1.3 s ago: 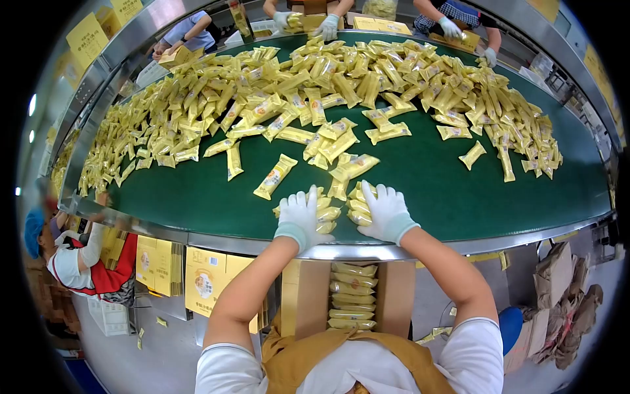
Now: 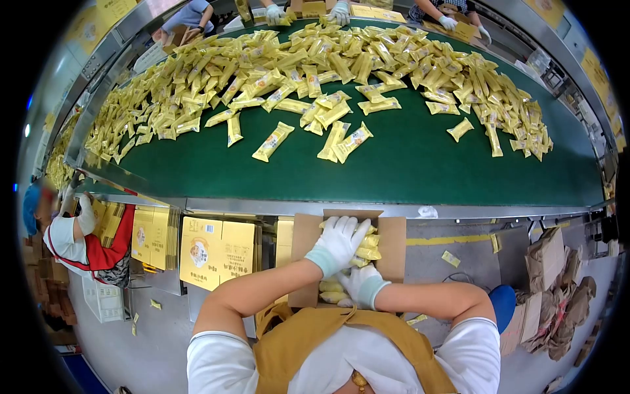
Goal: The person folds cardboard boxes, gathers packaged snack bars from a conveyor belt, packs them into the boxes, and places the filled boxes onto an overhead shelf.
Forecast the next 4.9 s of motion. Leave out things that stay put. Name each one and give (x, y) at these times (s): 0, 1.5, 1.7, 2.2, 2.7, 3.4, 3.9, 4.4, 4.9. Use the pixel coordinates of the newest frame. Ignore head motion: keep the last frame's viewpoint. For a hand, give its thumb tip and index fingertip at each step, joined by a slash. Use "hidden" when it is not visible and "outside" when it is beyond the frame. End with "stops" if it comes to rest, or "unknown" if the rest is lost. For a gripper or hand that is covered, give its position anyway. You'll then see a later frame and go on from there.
bunch of yellow snack bars: hidden (266, 158) (268, 143) (310, 136) (307, 142) (316, 166) (331, 216) (347, 255) (347, 280)
bunch of yellow snack bars: hidden (396, 158) (396, 149) (353, 109) (379, 143) (388, 167) (337, 282) (345, 293) (347, 311)
left hand: (357, 255)/(364, 220) (268, 174)/(268, 156) (269, 150)/(262, 140) (317, 161)/(300, 138) (303, 169)/(292, 155) (312, 189)/(310, 156) (330, 238)/(322, 184) (347, 274)/(363, 250) (368, 293)/(364, 248)
right hand: (339, 306)/(339, 272) (403, 177)/(407, 156) (397, 170)/(403, 152) (347, 113)/(365, 108) (393, 154)/(389, 146) (388, 190)/(395, 151) (347, 288)/(336, 268) (365, 302)/(366, 288) (381, 223)/(396, 204)

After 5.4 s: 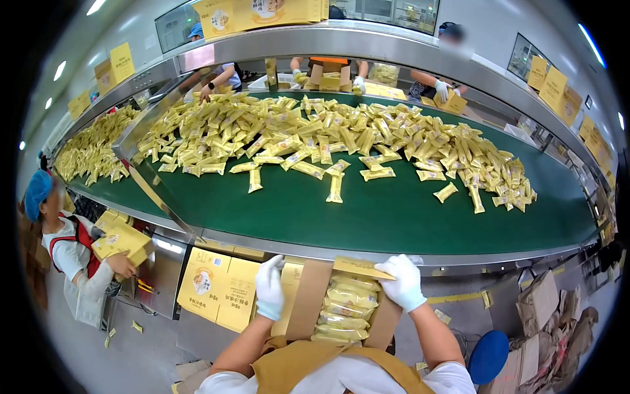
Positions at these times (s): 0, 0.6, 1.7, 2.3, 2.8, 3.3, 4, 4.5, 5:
yellow cardboard box: (346, 305) (377, 209) hidden hidden hidden hidden hidden hidden hidden
heap of yellow snack bars: hidden hidden hidden (340, 159) (342, 185) (347, 189) stops
left hand: (276, 271)/(280, 258) (335, 224)/(359, 228) (251, 145)/(247, 148) (314, 139)/(310, 128) (327, 171)/(330, 158) (275, 244)/(274, 248) (205, 297)/(213, 297) (199, 294)/(206, 293) (206, 309)/(209, 302)
right hand: (379, 275)/(378, 270) (439, 219)/(439, 225) (448, 176)/(452, 171) (353, 143)/(350, 139) (348, 173)/(345, 167) (400, 236)/(397, 245) (341, 300)/(337, 300) (338, 302)/(335, 302) (332, 308)/(329, 306)

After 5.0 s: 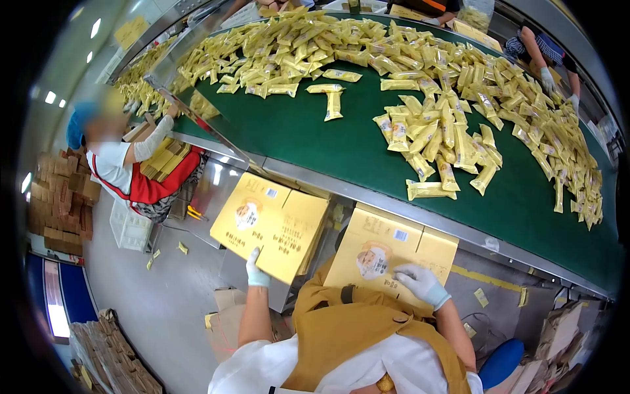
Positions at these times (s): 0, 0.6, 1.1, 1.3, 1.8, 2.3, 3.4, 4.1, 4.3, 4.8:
stack of flat yellow boxes: (270, 225) (359, 185) (413, 273) (407, 286) (396, 306) (396, 305) (404, 283) (414, 273) (421, 260) (460, 247)
left hand: (256, 249)/(261, 239) (334, 276)/(331, 241) (362, 226)/(364, 211) (360, 230)/(366, 222) (356, 241)/(358, 237) (364, 230)/(368, 231) (370, 218)/(373, 221) (371, 221)/(365, 215) (368, 220)/(355, 211) (366, 228)/(355, 211)
right hand: (398, 278)/(395, 273) (440, 236)/(433, 212) (464, 263)/(461, 249) (461, 268)/(454, 257) (454, 275)/(447, 268) (462, 259)/(447, 259) (459, 241)/(449, 251) (456, 245)/(452, 249) (454, 248)/(458, 252) (458, 265)/(472, 264)

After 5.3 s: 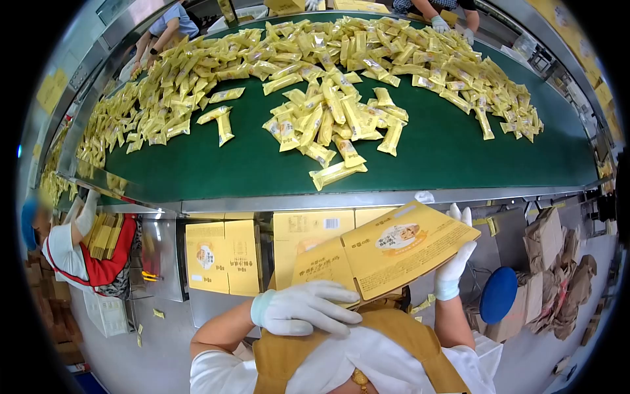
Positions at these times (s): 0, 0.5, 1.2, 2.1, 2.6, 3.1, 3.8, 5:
yellow cardboard box: (379, 258) (379, 256) (342, 271) (365, 258) (354, 262) (344, 244) (339, 259) (340, 245)
left hand: (310, 331)/(342, 329) (314, 334)/(336, 318) (326, 248)/(306, 259) (349, 297)/(365, 236) (334, 306)/(354, 232) (290, 244)/(309, 228) (312, 250)/(304, 243) (304, 154)/(306, 131)
right hand: (474, 241)/(465, 210) (432, 259)/(438, 241) (399, 276)/(406, 272) (386, 247)/(406, 215) (382, 221)/(383, 224) (415, 253)/(421, 225) (367, 260)/(377, 211) (362, 139)/(360, 112)

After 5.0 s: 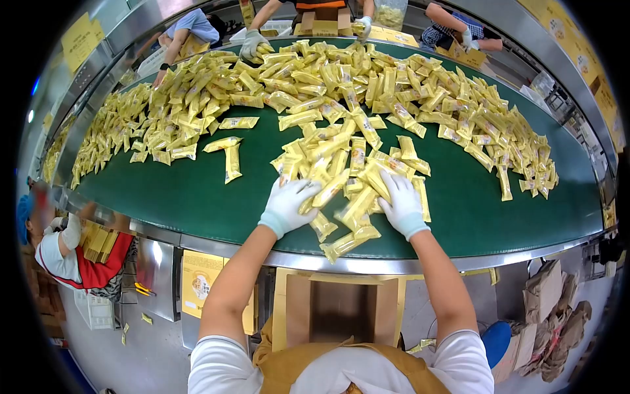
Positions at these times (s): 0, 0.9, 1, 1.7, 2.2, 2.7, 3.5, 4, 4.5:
bunch of yellow snack bars: hidden (312, 225) (308, 231) (260, 168) (265, 197) (266, 210) (283, 204) (251, 217) (311, 295)
bunch of yellow snack bars: hidden (401, 224) (406, 227) (373, 194) (407, 242) (395, 214) (403, 233) (426, 261) (348, 334)
left hand: (316, 212)/(321, 187) (301, 226)/(311, 212) (298, 245)/(302, 223) (261, 186)/(252, 172) (279, 217)/(251, 185) (280, 207)/(271, 198) (295, 231)/(272, 194) (262, 222)/(259, 206) (324, 333)/(334, 261)
right hand: (380, 200)/(383, 172) (413, 237)/(412, 222) (419, 238)/(417, 222) (381, 210)/(381, 190) (405, 263)/(424, 226) (393, 240)/(408, 212) (399, 255)/(414, 217) (416, 282)/(458, 230) (350, 336)/(334, 317)

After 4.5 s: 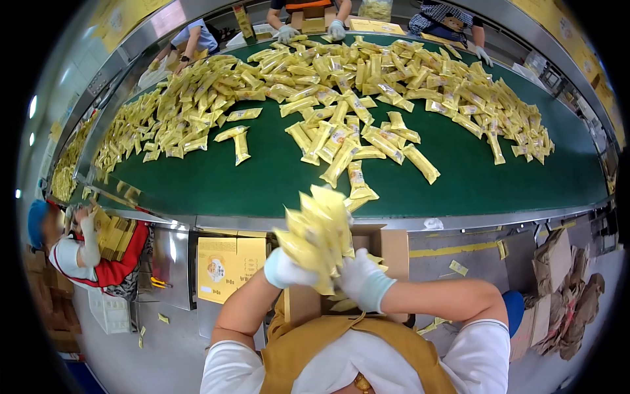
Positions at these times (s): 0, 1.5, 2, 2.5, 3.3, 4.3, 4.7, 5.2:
heap of yellow snack bars: (346, 145) (346, 145) (352, 134) (344, 125) stops
bunch of yellow snack bars: (315, 236) (348, 258) stops
bunch of yellow snack bars: hidden hidden hidden (313, 194) (346, 188) (327, 194) (316, 150) (325, 180)
bunch of yellow snack bars: hidden hidden hidden (414, 181) (379, 187) (377, 187) (423, 164) (403, 178)
left hand: (323, 248)/(331, 196) (338, 262)/(353, 253) (349, 165)/(352, 147) (305, 203)/(308, 183) (341, 203)/(342, 185) (326, 217)/(320, 172) (326, 150)/(317, 142) (331, 201)/(321, 165)
right hand: (356, 287)/(341, 270) (398, 241)/(385, 234) (371, 160)/(377, 137) (407, 192)/(418, 175) (385, 198)/(387, 185) (381, 208)/(388, 174) (412, 168)/(425, 162) (400, 200)/(409, 163)

